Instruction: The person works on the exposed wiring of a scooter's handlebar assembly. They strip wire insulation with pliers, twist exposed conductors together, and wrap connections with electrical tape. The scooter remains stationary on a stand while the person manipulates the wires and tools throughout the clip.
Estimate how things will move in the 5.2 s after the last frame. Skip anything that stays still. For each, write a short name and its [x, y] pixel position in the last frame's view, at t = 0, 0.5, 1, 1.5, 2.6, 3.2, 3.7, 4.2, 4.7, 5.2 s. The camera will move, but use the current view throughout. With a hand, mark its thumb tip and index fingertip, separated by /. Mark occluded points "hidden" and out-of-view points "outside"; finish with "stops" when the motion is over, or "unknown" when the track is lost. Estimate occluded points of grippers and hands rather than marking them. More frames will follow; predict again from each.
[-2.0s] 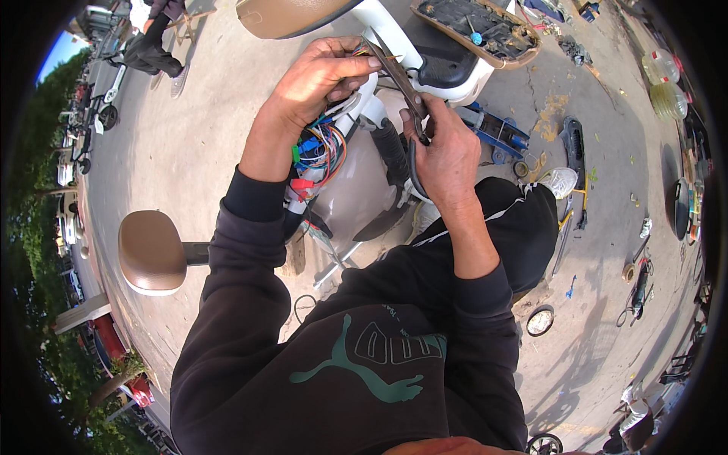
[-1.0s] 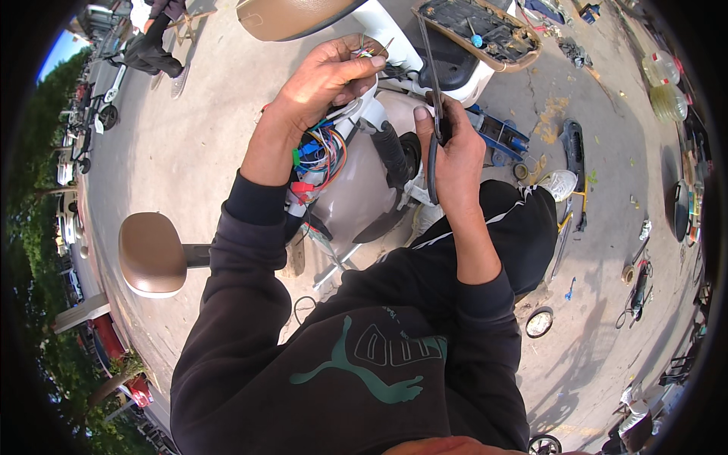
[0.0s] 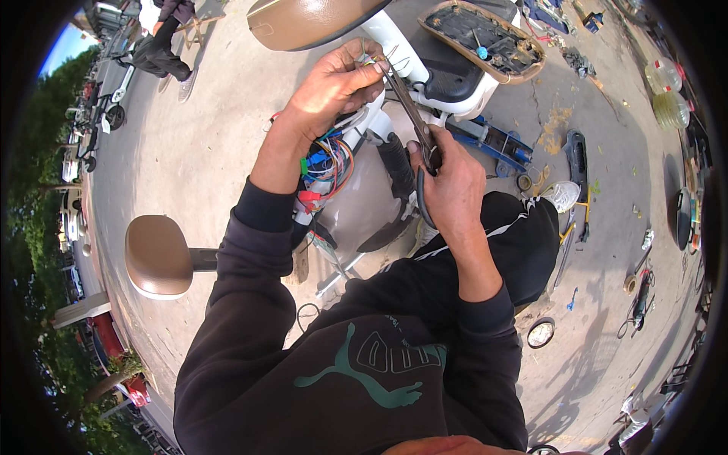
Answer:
large black-handled scissors: [421, 132] [420, 120] [419, 119] [420, 118] [418, 128] [428, 117] [428, 116] [426, 118] [426, 120] [416, 130]
bunch of thin colored wires with stripped ends: [373, 60] [381, 70] [379, 70] [375, 73] [373, 67] [367, 66] [370, 74] stops
left hand: [384, 61]/[388, 59] [399, 80]/[404, 77] [396, 82]/[398, 83] [389, 83]/[391, 87] [390, 72]/[396, 76] [385, 70]/[395, 75] [393, 84]/[390, 91] [392, 87]/[391, 88] [383, 88]/[387, 92] [388, 82]/[390, 87]
right hand: [412, 146]/[428, 131] [413, 134]/[431, 119] [412, 132]/[430, 121] [416, 134]/[432, 116] [401, 136]/[407, 133] [419, 134]/[438, 114] [418, 136]/[437, 117] [414, 140]/[434, 120] [419, 136]/[435, 118] [393, 144]/[400, 136]

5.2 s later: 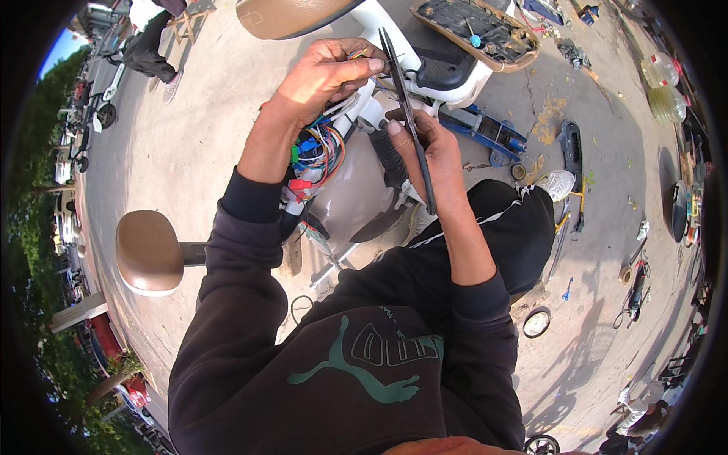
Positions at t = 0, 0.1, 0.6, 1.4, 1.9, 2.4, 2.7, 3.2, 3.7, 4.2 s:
large black-handled scissors: [409, 117] [415, 116] [502, 71] [456, 25] [470, 25] stops
bunch of thin colored wires with stripped ends: [364, 53] [373, 51] [371, 29] [362, 42] [368, 56] [379, 58] [386, 58] [408, 64] [403, 63] [393, 58]
left hand: [382, 62]/[384, 68] [389, 62]/[391, 67] [386, 32]/[389, 40] [367, 44]/[369, 54] [370, 63]/[367, 72] [385, 66]/[383, 73] [401, 64]/[397, 67] [412, 68]/[410, 65] [410, 71]/[411, 72] [404, 65]/[401, 70]
right hand: [388, 125]/[394, 119] [394, 123]/[400, 117] [486, 68]/[503, 51] [426, 6]/[423, 0] [388, 67]/[391, 58] [555, 63]/[558, 65] [500, 66]/[510, 66] [440, 76]/[435, 64] [427, 65]/[429, 60] [451, 48]/[453, 37]

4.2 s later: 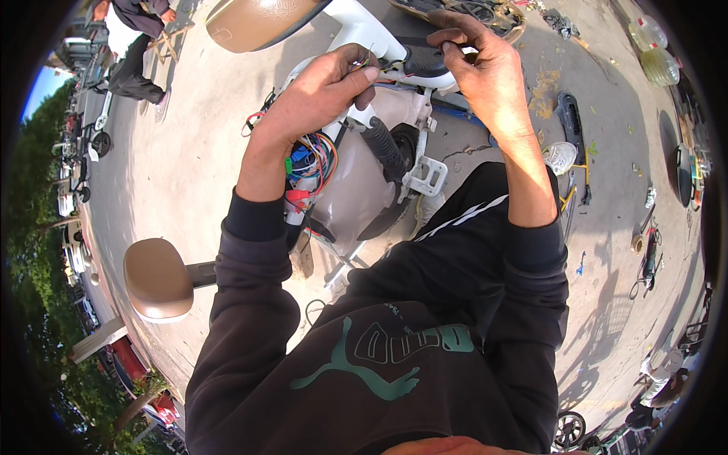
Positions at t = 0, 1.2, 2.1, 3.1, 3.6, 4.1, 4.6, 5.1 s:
left hand: [380, 70]/[380, 74] [385, 71]/[384, 69] [388, 74]/[393, 69] [379, 64]/[387, 61] [374, 65]/[383, 61] [371, 66]/[382, 54] stops
right hand: [430, 44]/[432, 29] [491, 54]/[486, 38] [404, 73]/[417, 69] [443, 61]/[436, 44] [410, 70]/[408, 57] [470, 42]/[482, 43] [441, 65]/[442, 64] [406, 76]/[401, 72]

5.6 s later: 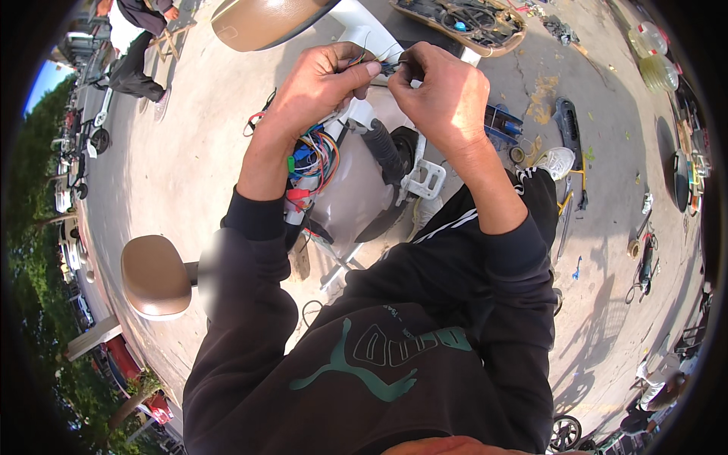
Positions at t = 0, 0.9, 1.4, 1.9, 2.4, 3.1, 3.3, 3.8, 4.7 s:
bunch of thin colored wires with stripped ends: [373, 64] [357, 59] [355, 65] [355, 64] [347, 75] [341, 88] [332, 89] [323, 90] [335, 86]
left hand: [380, 69]/[378, 71] [364, 66]/[361, 80] [364, 70]/[359, 79] [362, 70]/[357, 80] [357, 82]/[360, 81] [352, 106]/[353, 94] [344, 106]/[349, 97] [337, 104]/[342, 99] [348, 102]/[347, 94]
right hand: [401, 73]/[409, 66] [409, 72]/[400, 49] [388, 86]/[395, 91] [404, 92]/[389, 69] [389, 101]/[401, 105] [377, 111]/[377, 104] [369, 104]/[365, 130] [345, 110]/[349, 121] [357, 92]/[365, 93]

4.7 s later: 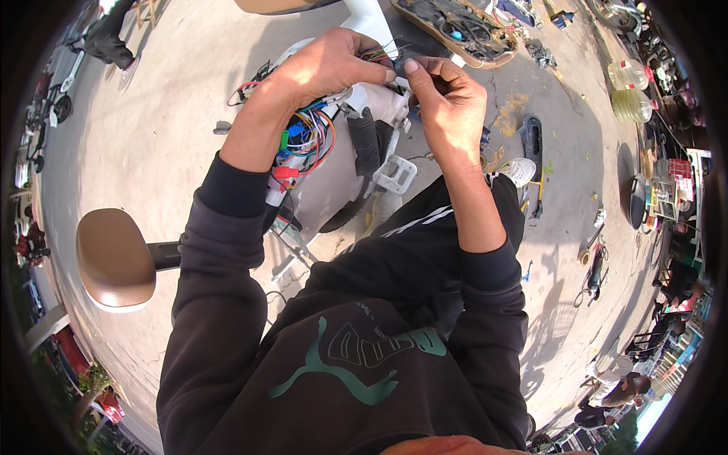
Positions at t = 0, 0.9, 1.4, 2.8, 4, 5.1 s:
bunch of thin colored wires with stripped ends: [379, 57] [387, 42] [391, 39] [290, 37] [368, 102] [368, 53]
left hand: [390, 75]/[382, 69] [396, 56]/[390, 58] [405, 52]/[394, 55] [320, 59]/[318, 64] [340, 141]/[350, 117] [377, 67]/[373, 64]
right hand: [407, 67]/[407, 71] [407, 79]/[417, 77] [422, 69]/[403, 79] [339, 86]/[350, 68] [350, 173]/[385, 159] [411, 74]/[403, 48]

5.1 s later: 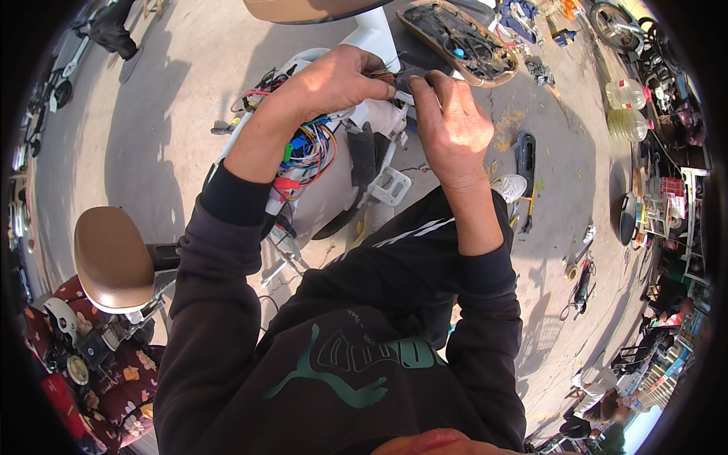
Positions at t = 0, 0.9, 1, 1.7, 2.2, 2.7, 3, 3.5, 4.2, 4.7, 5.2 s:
bunch of thin colored wires with stripped ends: [383, 76] [400, 71] [402, 71] [397, 66] [389, 67] [375, 63] [352, 107] [333, 100] [268, 127] [394, 69] [384, 64]
left hand: [390, 91]/[386, 86] [405, 83]/[395, 83] [411, 83]/[398, 80] [409, 82]/[395, 72] [404, 82]/[392, 75] [393, 87]/[384, 81] [341, 145]/[340, 124] [327, 141]/[332, 123] [285, 141]/[287, 134] [396, 83]/[385, 74] [387, 77]/[383, 69]
right hand: [422, 101]/[419, 77] [415, 100]/[424, 98] [414, 101]/[423, 100] [417, 101]/[414, 102] [419, 97]/[407, 109] [421, 104]/[410, 119] [349, 163]/[362, 145] [298, 186]/[314, 188] [298, 170]/[315, 155] [440, 85]/[450, 79] [411, 99]/[414, 90]

